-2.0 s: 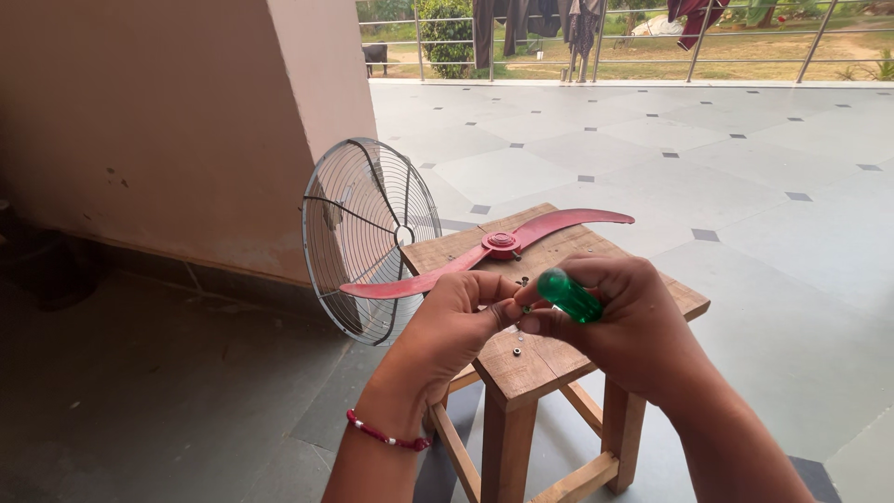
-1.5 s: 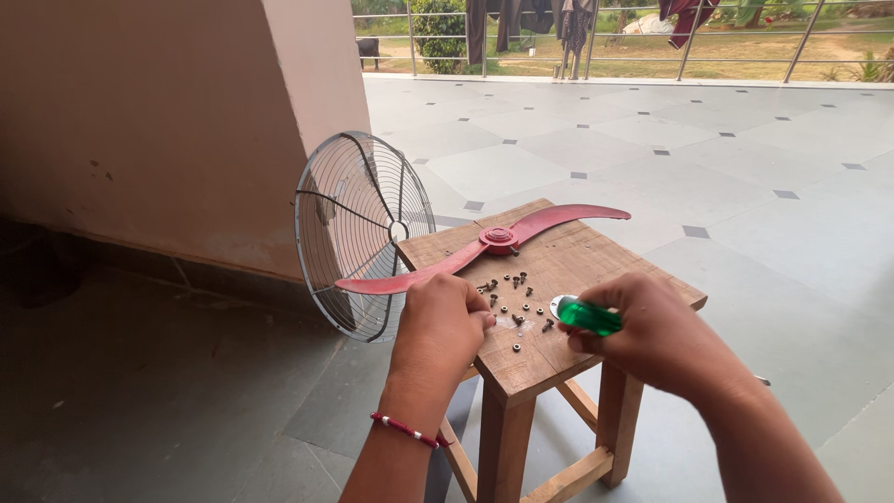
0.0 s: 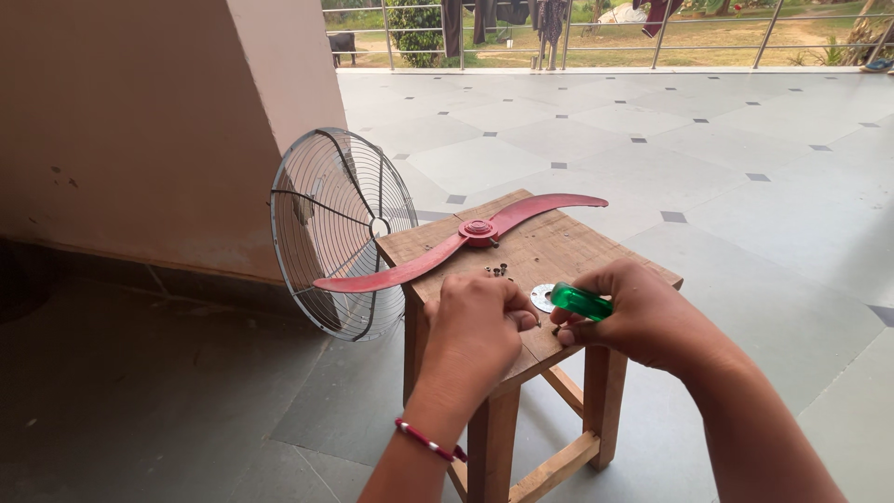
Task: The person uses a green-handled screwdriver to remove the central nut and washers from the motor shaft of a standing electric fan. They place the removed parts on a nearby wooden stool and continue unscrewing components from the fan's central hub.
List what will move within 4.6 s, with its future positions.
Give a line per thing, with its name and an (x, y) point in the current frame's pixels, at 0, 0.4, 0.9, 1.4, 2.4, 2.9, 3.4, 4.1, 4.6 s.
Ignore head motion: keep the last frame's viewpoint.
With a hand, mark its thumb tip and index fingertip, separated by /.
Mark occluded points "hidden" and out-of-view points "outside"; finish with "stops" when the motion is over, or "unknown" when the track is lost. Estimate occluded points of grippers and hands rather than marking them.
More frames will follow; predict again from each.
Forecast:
green-handled screwdriver: (581, 302) (576, 304) (566, 303) (596, 245) (603, 265) (586, 294) (598, 286) (678, 251) (683, 211)
left hand: (524, 317)/(528, 320) (531, 330)/(536, 333) (529, 327)/(533, 325) (499, 273)/(498, 264) (488, 273)/(490, 260) (499, 279)/(504, 271) (533, 328)/(533, 326) (461, 288)/(462, 282) (407, 371)/(400, 348)
right hand: (552, 335)/(556, 319) (551, 332)/(558, 331) (539, 332)/(547, 327) (564, 271)/(575, 261) (567, 280)/(586, 289) (563, 319)/(571, 319) (569, 304)/(569, 299) (629, 232)/(623, 242) (641, 172)/(607, 210)

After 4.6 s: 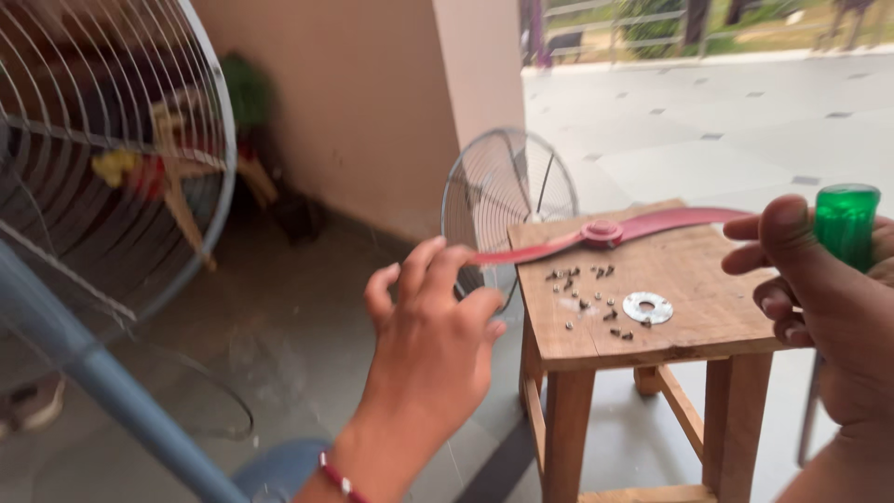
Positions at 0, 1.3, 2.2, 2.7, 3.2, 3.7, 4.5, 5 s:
green-handled screwdriver: (842, 251) outside outside outside outside outside (333, 289) (444, 210)
left hand: (496, 329)/(495, 310) (149, 444)/(160, 380) (203, 447)/(206, 384) (232, 443)/(233, 404) (232, 414)/(211, 381) (156, 485)/(164, 443) outside outside
right hand: (778, 197)/(751, 237) outside outside outside outside outside (336, 253)/(348, 267) (459, 224)/(446, 217)

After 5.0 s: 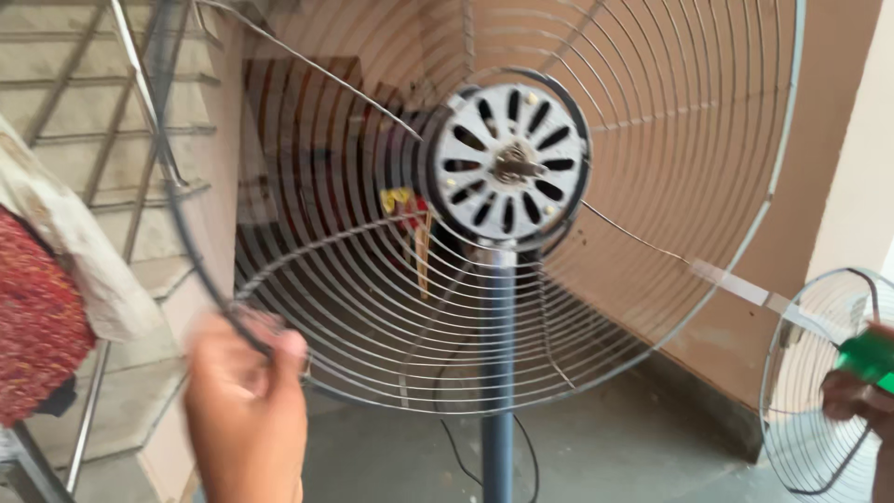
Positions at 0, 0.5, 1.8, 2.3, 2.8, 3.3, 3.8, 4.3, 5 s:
green-handled screwdriver: (855, 351) outside outside outside outside outside outside outside outside
left hand: (295, 342)/(257, 322) outside outside outside (451, 60)/(448, 66) (429, 59)/(431, 66) (452, 95)/(444, 107) (443, 143)/(473, 206) (478, 97)/(488, 80)
right hand: (883, 375)/(849, 356) outside outside outside outside outside outside outside outside

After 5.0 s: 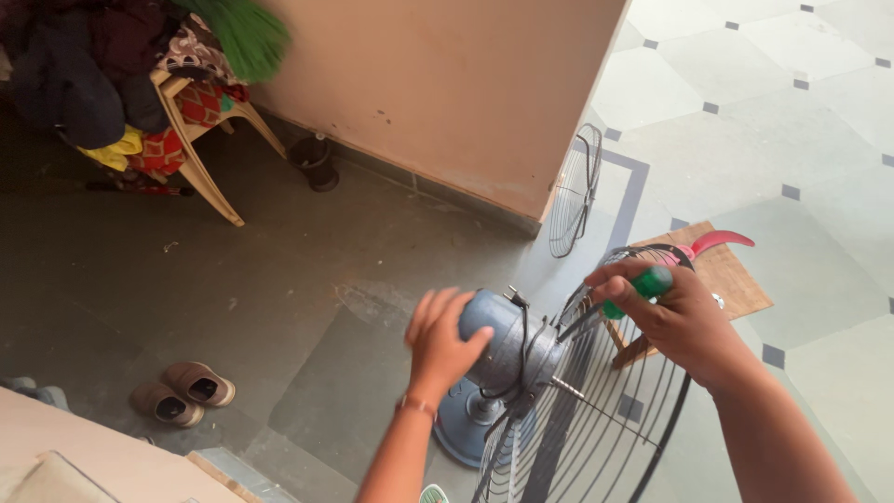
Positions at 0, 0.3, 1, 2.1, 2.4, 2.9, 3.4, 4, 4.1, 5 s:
green-handled screwdriver: (622, 300) (626, 301) (626, 296) (651, 292) (663, 286) (682, 272) (673, 282) (747, 284) (761, 283) (739, 315)
left hand: (486, 333)/(467, 296) (516, 310)/(528, 311) (527, 297)/(534, 294) (532, 327)/(535, 305) (545, 402)/(542, 349) (563, 399)/(554, 340) (586, 370)/(584, 353) (709, 459)/(682, 397) (692, 468)/(666, 408) (665, 491)/(626, 448)
right hand: (608, 278)/(589, 285) (608, 279)/(592, 284) (604, 277)/(592, 283) (626, 269)/(619, 278) (641, 259)/(633, 269) (652, 251)/(654, 283) (676, 237)/(644, 260) (806, 231)/(756, 243) (829, 222)/(769, 240) (721, 338)/(708, 313)

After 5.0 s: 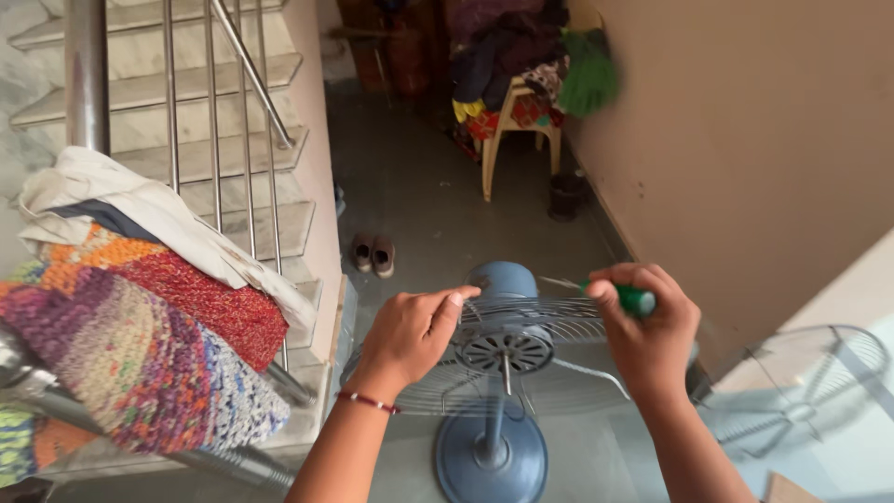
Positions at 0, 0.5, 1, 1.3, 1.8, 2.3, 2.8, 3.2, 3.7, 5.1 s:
green-handled screwdriver: (619, 295) (658, 254) (681, 444) (634, 434) (572, 415) (553, 387) (587, 416) (588, 422) (582, 435) (581, 440)
left hand: (456, 289)/(474, 288) (476, 235)/(453, 269) (483, 273)/(450, 269) (486, 270)/(455, 266) (493, 271)/(464, 269) (495, 281)/(467, 276) (496, 299)/(478, 281) (518, 326)/(508, 325) (521, 332)/(523, 339) (521, 340)/(531, 347)
right hand: (583, 281)/(603, 280) (620, 256)/(644, 262) (684, 442)/(688, 437) (641, 432)/(639, 428) (570, 415)/(575, 406) (544, 400)/(560, 384) (569, 425)/(588, 407) (581, 430)/(588, 417) (572, 443)/(579, 432) (575, 446)/(580, 438)

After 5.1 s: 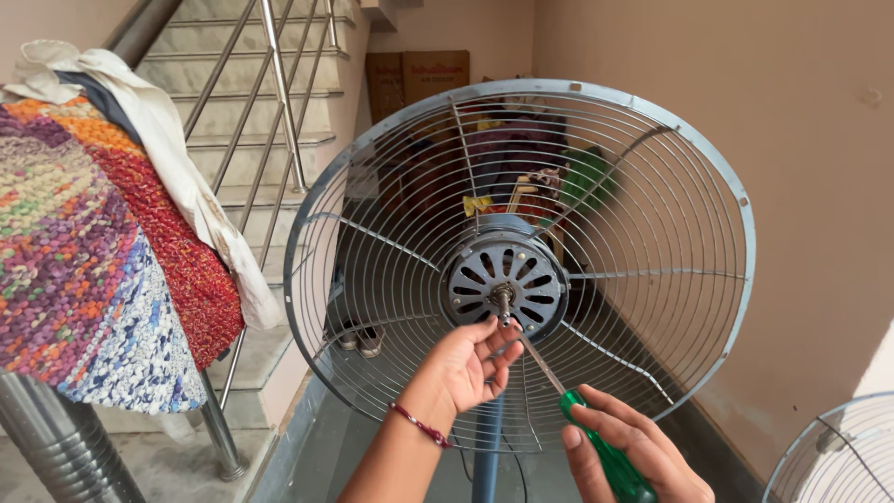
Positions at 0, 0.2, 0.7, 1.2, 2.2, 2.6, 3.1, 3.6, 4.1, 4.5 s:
green-handled screwdriver: (580, 414) (584, 409) (595, 374) (589, 359) (803, 411) (762, 423) (809, 419) outside outside outside
left hand: (494, 315)/(507, 325) (497, 319)/(516, 331) (506, 294)/(523, 305) (504, 295)/(519, 305) (654, 373)/(642, 375) (725, 418)/(742, 439) outside outside outside outside
right hand: (571, 424)/(578, 410) (573, 421)/(581, 406) (579, 380)/(588, 362) (568, 360)/(581, 345) (789, 421)/(798, 396) (750, 460)/(759, 418) outside/(838, 417) outside outside outside

